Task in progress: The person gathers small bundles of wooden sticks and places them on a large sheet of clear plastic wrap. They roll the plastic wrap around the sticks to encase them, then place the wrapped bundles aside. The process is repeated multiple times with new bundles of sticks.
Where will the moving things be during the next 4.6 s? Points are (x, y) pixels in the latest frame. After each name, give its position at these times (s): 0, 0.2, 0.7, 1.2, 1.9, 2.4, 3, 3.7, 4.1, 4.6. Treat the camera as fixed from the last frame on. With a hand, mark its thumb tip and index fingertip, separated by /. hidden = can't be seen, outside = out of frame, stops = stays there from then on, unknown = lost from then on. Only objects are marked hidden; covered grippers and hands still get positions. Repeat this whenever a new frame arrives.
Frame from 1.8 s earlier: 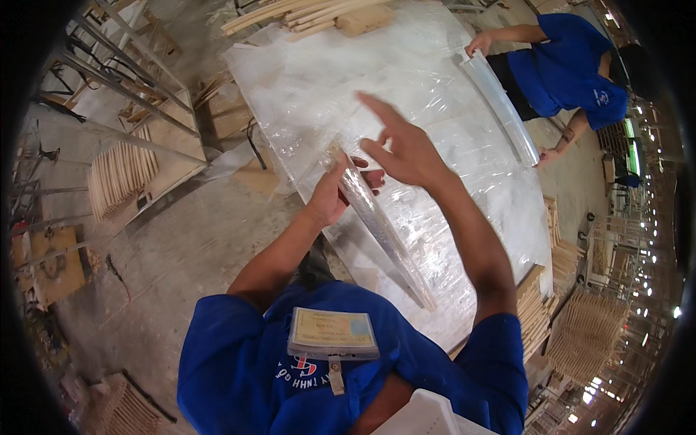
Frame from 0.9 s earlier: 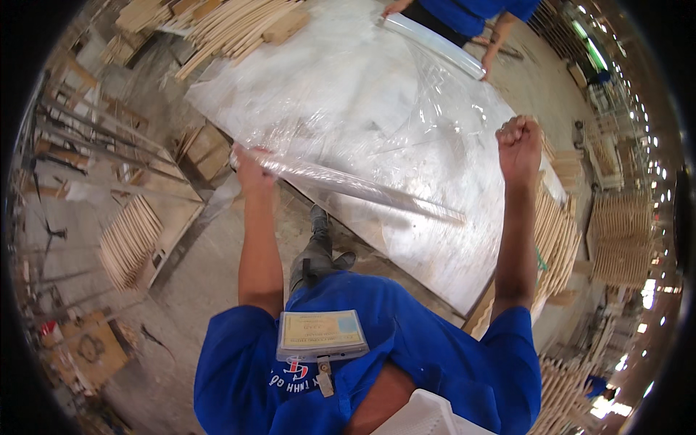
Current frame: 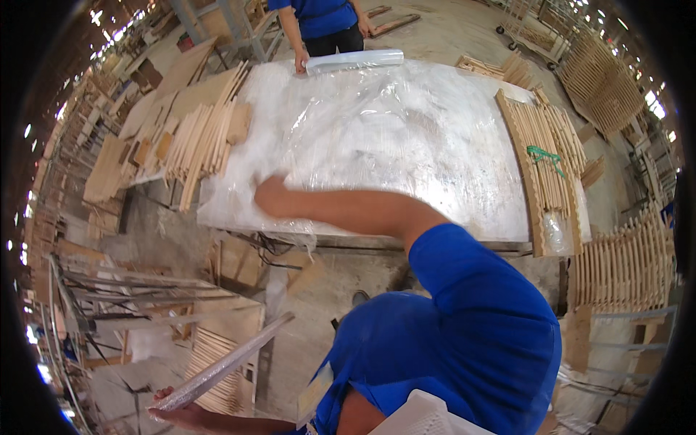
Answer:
plastic-wrapped bundle of sticks: (226, 365) (173, 350) (369, 192) (540, 206) (530, 349) (551, 356) stops
bundle of curved wooden sticks: hidden hidden hidden hidden hidden hidden hidden (554, 182) (535, 182) (545, 191)
left hand: (145, 410)/(152, 390) (115, 378)/(122, 352) (342, 116)/(377, 95) (600, 245)/(600, 251) (546, 291)/(542, 282) (542, 293)/(533, 289) unknown
right hand: (263, 213)/(264, 200) (209, 361)/(185, 324) (460, 284)/(447, 272) (553, 310)/(546, 303) (549, 338)/(545, 339) (549, 350)/(542, 356) (518, 290)/(514, 293) (548, 189)/(553, 190) (527, 189)/(535, 190) (543, 208)/(542, 212)

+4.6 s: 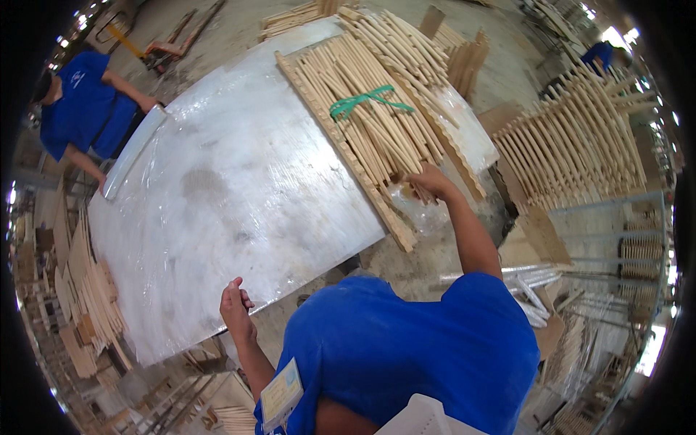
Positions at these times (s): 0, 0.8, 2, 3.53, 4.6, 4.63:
bundle of curved wooden sticks: (400, 150) (236, 256) (246, 255) (259, 233) (303, 270) (295, 271)
left hand: (232, 282)/(241, 279) (269, 267)/(283, 266) (270, 272)/(276, 269) (284, 245)/(285, 247) (316, 295)/(328, 276) (308, 296)/(318, 276)
right hand: (405, 178)/(409, 178) (280, 294)/(283, 293) (282, 284)/(284, 292) (383, 165)/(392, 155) (315, 351)/(324, 355) (312, 353)/(320, 351)

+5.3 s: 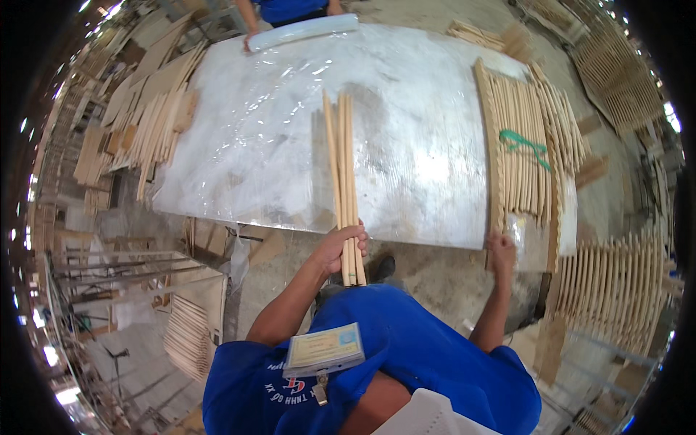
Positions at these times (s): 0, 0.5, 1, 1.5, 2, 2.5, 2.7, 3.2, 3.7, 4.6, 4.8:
bundle of curved wooden sticks: (345, 187) (438, 59) (398, 76) (269, 149) (225, 197) (232, 188) (251, 191) (219, 210) (237, 184) (225, 191) (279, 180)
clear plastic wrap sheet: (266, 130) (266, 130) (266, 130) (266, 130) (266, 130) (266, 130) (266, 130) (266, 130) (272, 131) (301, 153) (298, 141)
left hand: (364, 226)/(365, 222) (390, 161)/(387, 141) (399, 151)/(391, 132) (255, 122)/(256, 128) (197, 181)/(198, 188) (258, 181)/(259, 180) (288, 204)/(282, 204) (235, 200)/(233, 191) (247, 185)/(244, 185) (236, 190)/(231, 183) (290, 184)/(291, 174)
right hand: (488, 226)/(488, 234) (374, 86)/(377, 56) (345, 107)/(352, 98) (362, 193)/(367, 192) (473, 294)/(476, 292) (335, 225)/(338, 203) (349, 223)/(351, 210) (296, 128)/(304, 142) (327, 147)/(326, 155) (374, 188)/(373, 198) (378, 187)/(373, 200)

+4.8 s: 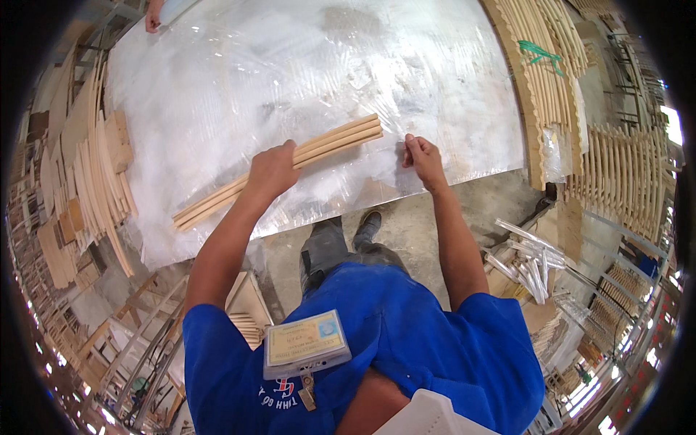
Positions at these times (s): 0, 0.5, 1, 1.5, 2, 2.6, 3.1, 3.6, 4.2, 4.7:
bundle of curved wooden sticks: (277, 167) (282, 158) (265, 161) (264, 152) (268, 139) (269, 151) (273, 139) (266, 117) (264, 108) (265, 110)
clear plastic wrap sheet: (283, 109) (287, 98) (252, 123) (250, 121) (257, 103) (273, 99) (259, 97) (259, 80) (259, 68) (261, 64)
left hand: (294, 166)/(288, 153) (311, 158)/(307, 153) (319, 160)/(307, 157) (284, 181)/(284, 192) (326, 137)/(306, 114) (321, 136)/(300, 127) (308, 118)/(300, 112) (296, 94)/(280, 93) (287, 92)/(267, 84) (300, 105)/(270, 98)
right hand: (406, 133)/(402, 148) (383, 110)/(385, 112) (361, 133)/(360, 110) (362, 130)/(364, 109) (356, 129)/(365, 106) (330, 130)/(343, 109) (320, 126)/(327, 100) (307, 99)/(320, 77) (294, 82)/(307, 45) (316, 93)/(330, 70)

